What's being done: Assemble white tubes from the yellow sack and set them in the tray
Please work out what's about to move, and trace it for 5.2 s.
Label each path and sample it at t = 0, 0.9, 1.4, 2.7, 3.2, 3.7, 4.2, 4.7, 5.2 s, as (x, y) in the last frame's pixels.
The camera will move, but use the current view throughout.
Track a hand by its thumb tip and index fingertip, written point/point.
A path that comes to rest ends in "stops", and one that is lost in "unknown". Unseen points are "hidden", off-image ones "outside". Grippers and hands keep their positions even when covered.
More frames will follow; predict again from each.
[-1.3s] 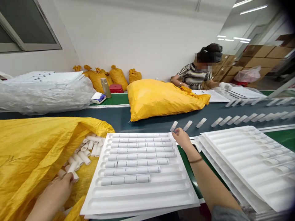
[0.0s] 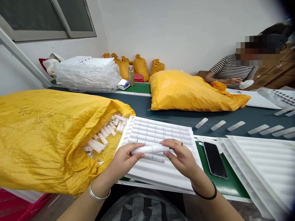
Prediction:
white printed tube sleeve: (160, 148) (157, 150) (194, 121) (206, 122) stops
white printed tube sleeve: (186, 142) (186, 142) (186, 142) (168, 147) (161, 153) (153, 156) (194, 119) (197, 123) (197, 123)
plain white tube: hidden hidden hidden (143, 145) (143, 152) (142, 161) hidden hidden hidden
white printed tube sleeve: (186, 137) (186, 137) (186, 137) (186, 137) (186, 137) (186, 137) (186, 137) (188, 138) (175, 149)
left hand: (143, 154)/(144, 145) (144, 158)/(151, 148) (117, 120)/(121, 115) (141, 145)/(136, 142) (146, 158)/(149, 148) (148, 164)/(148, 143) (104, 143)/(103, 141) (112, 154)/(109, 151) (110, 145)/(115, 140)
right hand: (167, 152)/(162, 144) (154, 159)/(151, 151) (190, 121)/(193, 122) (173, 149)/(170, 142) (164, 154)/(160, 146) (155, 153)/(152, 147) (189, 123)/(192, 124) (187, 139)/(186, 136) (175, 151)/(174, 145)

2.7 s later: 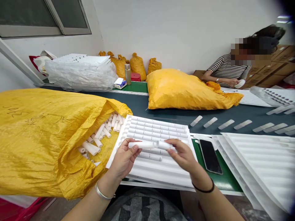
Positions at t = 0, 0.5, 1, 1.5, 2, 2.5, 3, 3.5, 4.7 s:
white printed tube sleeve: (165, 145) (157, 153) (149, 155) (190, 118) (193, 121) stops
plain white tube: (140, 145) (140, 152) (139, 161) hidden hidden hidden hidden hidden hidden
white printed tube sleeve: (183, 135) (183, 135) (183, 135) (183, 135) (185, 136) (172, 147) (159, 158) (155, 150) (152, 151)
plain white tube: hidden hidden hidden hidden hidden hidden (105, 130) (133, 148) (136, 152)
left hand: (137, 144)/(133, 141) (143, 157)/(146, 148) (145, 164)/(145, 143) (100, 143)/(99, 141) (109, 154)/(106, 151) (106, 146)/(112, 140) (107, 132)/(107, 130) (135, 153)/(132, 147) (140, 157)/(142, 148)
right hand: (170, 148)/(167, 141) (161, 153)/(157, 145) (152, 152)/(149, 146) (186, 122)/(189, 122) (184, 137)/(183, 134) (172, 150)/(171, 144) (160, 160)/(159, 154) (156, 153)/(155, 146) (158, 155)/(154, 147)

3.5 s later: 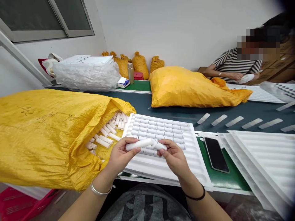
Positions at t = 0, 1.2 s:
left hand: (140, 149)/(136, 143) (144, 153)/(146, 144)

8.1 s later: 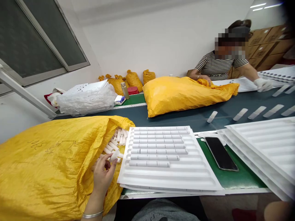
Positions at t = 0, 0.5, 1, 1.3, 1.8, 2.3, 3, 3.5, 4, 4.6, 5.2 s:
plain white tube: (114, 156) (116, 156) (129, 154) (141, 152) (143, 147) (143, 155) (154, 155) hidden hidden hidden hidden
white printed tube sleeve: (183, 132) (183, 132) (183, 132) (182, 132) (158, 146) (145, 145) (151, 145) (157, 152) (170, 138) (185, 120) (185, 120)
plain white tube: hidden hidden hidden hidden hidden hidden hidden hidden (115, 163) (130, 147) (141, 156)
white printed tube sleeve: hidden hidden hidden hidden hidden hidden hidden hidden (184, 128) (183, 125) (149, 153)
left hand: (116, 160)/(113, 155) (117, 160)/(114, 155) (131, 158)/(126, 153) (139, 156)/(137, 149) (145, 148)/(137, 140) (147, 155)/(141, 152) (152, 161)/(156, 151) (159, 167)/(157, 152) (111, 162)/(116, 158) (133, 149)/(130, 144) (144, 162)/(144, 147)

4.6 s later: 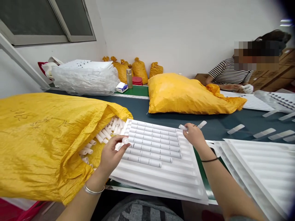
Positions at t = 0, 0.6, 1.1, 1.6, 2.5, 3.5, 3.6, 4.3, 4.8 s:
plain white tube: (125, 141) (137, 153) (137, 158) hidden hidden hidden hidden hidden hidden
white printed tube sleeve: (183, 128) (147, 152) (148, 158) (193, 126) (210, 130) stops
plain white tube: hidden hidden hidden (110, 145) (142, 153) hidden hidden hidden hidden
white printed tube sleeve: hidden hidden hidden hidden (159, 154) (150, 166) (150, 155) (192, 127) (195, 131)
plain white tube: hidden hidden hidden hidden hidden hidden hidden (104, 135) (119, 146)
left hand: (128, 143)/(125, 137) (138, 159)/(141, 144) (140, 163)/(144, 153) (107, 145)/(111, 142) (139, 158)/(144, 148) (143, 172)/(150, 155) (135, 164)/(137, 147) (101, 140)/(107, 136) (116, 147)/(118, 141)
right hand: (183, 131)/(181, 128) (156, 156)/(149, 150) (152, 159)/(149, 152) (190, 125)/(193, 126) (165, 158)/(162, 150) (150, 170)/(150, 166) (158, 155)/(159, 151) (189, 130)/(192, 129) (159, 163)/(157, 159)

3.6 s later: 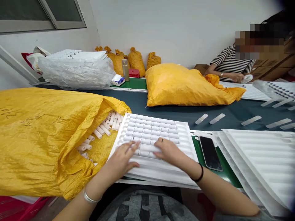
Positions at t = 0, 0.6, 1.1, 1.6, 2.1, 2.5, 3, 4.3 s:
white printed tube sleeve: (150, 149) (192, 119) (198, 123) stops
plain white tube: hidden (102, 130) (118, 140) (133, 149) (137, 150) hidden hidden hidden
white printed tube sleeve: (155, 156) (155, 156) (158, 153) (148, 150) (154, 149) (146, 155) (193, 118) (199, 121)
plain white tube: hidden hidden hidden hidden hidden hidden (104, 137) (137, 146)
left hand: (135, 158)/(136, 141) (99, 136)/(106, 131) (115, 142)/(117, 136) (136, 158)/(135, 137) (133, 155)/(139, 145) (137, 163)/(140, 145) (98, 136)/(104, 133) (133, 145)/(130, 140)
right hand: (158, 148)/(158, 144) (189, 122)/(191, 121) (159, 155)/(157, 152) (154, 153)/(148, 146) (156, 151)/(154, 143) (153, 154)/(152, 149) (190, 119)/(192, 120) (162, 148)/(157, 141)

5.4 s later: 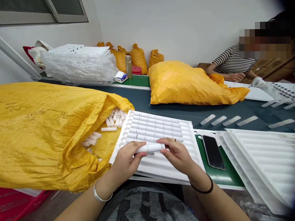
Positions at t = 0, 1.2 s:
white printed tube sleeve: (156, 147) (199, 117)
left hand: (144, 154)/(148, 145) (129, 133)/(131, 127)
right hand: (160, 151)/(156, 143) (176, 145)/(173, 143)

